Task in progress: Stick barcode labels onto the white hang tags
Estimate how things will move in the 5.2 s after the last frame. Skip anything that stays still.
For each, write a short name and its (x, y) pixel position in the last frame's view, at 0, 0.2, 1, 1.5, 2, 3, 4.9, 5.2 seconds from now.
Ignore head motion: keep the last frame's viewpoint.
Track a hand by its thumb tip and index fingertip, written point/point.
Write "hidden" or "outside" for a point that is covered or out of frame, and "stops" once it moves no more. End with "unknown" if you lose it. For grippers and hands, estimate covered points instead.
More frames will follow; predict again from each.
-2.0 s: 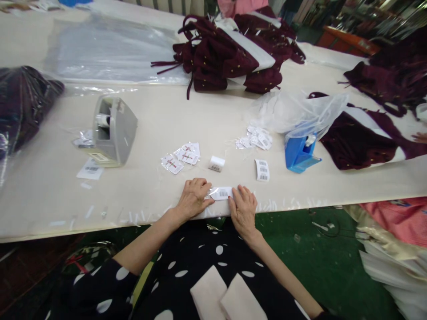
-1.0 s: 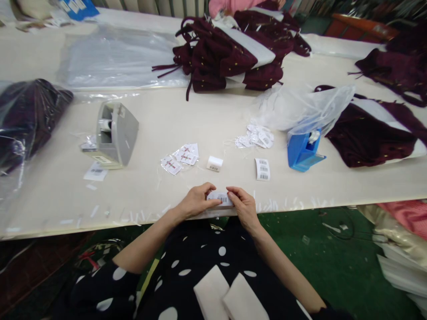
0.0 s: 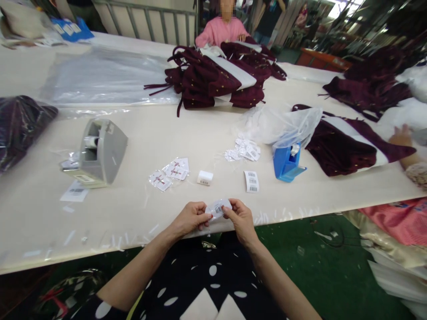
white hang tag with barcode in clear sleeve: (218, 209) (220, 210) (253, 154) hidden hidden hidden hidden hidden
left hand: (215, 217)/(209, 218) (216, 217)/(210, 220) (193, 195)/(193, 192) (180, 176)/(175, 165) (183, 177)/(182, 169) (161, 151)/(165, 139) (177, 188)/(183, 181) (177, 185)/(185, 179)
right hand: (223, 208)/(224, 205) (220, 212)/(224, 202) (258, 151)/(259, 154) (223, 199)/(222, 191) (223, 199)/(221, 192) (222, 197)/(220, 191) (243, 157)/(240, 147) (243, 159)/(244, 146)

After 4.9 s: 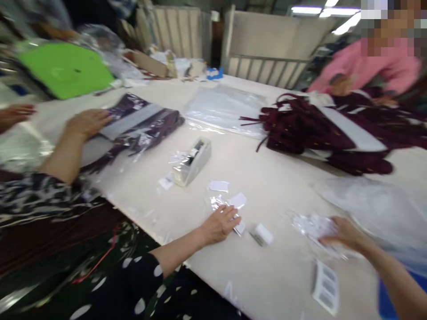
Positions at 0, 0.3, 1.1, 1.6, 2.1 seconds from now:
bunch of white hang tags: (315, 228) (313, 227) (314, 235) (316, 235) (303, 224)
right hand: (322, 237)/(322, 221) (321, 239)/(328, 223) (344, 265)/(335, 239) (349, 265)/(344, 255) (307, 244)/(306, 210)

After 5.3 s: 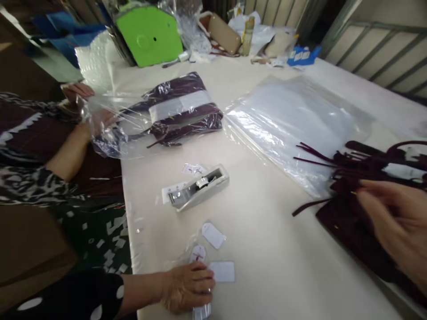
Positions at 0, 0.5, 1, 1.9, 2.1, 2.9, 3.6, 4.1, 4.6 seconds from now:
white hang tag with red print in clear sleeve: (194, 169) (189, 170) (190, 175) (284, 291) (295, 315) outside outside stops
white hang tag in clear sleeve: (202, 310) (202, 310) (202, 310) (202, 310) (202, 310) (202, 310) (202, 310) outside outside
left hand: (201, 306)/(212, 300) (202, 294)/(206, 289) (203, 288)/(203, 289) (200, 296)/(213, 295) (201, 297)/(214, 296) (203, 300)/(216, 300) outside outside outside
right hand: (332, 189)/(332, 179) (191, 170)/(194, 163) (190, 177)/(192, 172) (283, 303)/(288, 298) outside/(300, 305) outside outside outside outside

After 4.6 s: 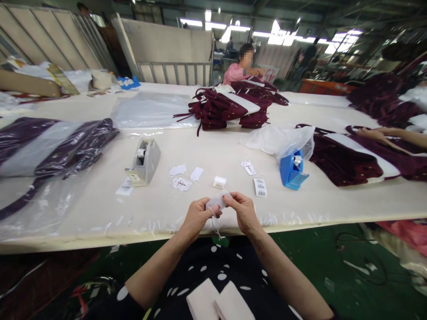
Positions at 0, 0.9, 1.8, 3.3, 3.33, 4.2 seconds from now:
white hang tag in clear sleeve: (217, 204) (229, 206) (222, 204) stops
curled strip of barcode labels: (220, 182) (220, 182) (220, 182) (220, 183) (219, 182) (221, 195)
left hand: (219, 206)/(218, 207) (228, 197)/(226, 203) (212, 205)/(209, 205) (218, 215)/(222, 206) (218, 215)/(222, 206) (215, 203)/(214, 186)
right hand: (227, 198)/(226, 198) (230, 200)/(228, 203) (232, 198)/(231, 203) (224, 183)/(226, 185) (223, 182)/(224, 185) (221, 191)/(218, 190)

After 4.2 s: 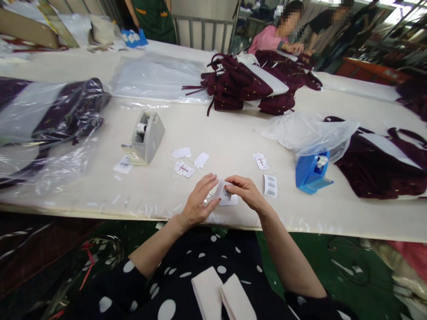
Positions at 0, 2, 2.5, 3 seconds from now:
curled strip of barcode labels: (226, 191) hidden hidden (264, 191)
left hand: (219, 201)/(221, 182) (182, 181)/(186, 181) unknown

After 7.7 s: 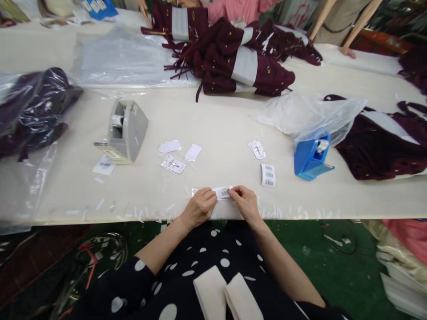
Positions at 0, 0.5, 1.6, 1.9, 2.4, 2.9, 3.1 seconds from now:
left hand: (216, 201)/(218, 202) (215, 201)/(218, 202) (216, 202)/(221, 197) (217, 202)/(220, 199) (214, 201)/(217, 204) (210, 200)/(209, 184) (211, 201)/(211, 186)
right hand: (230, 190)/(230, 194) (229, 190)/(228, 194) (230, 192)/(234, 191) (222, 205)/(219, 194) (229, 202)/(225, 191) unknown

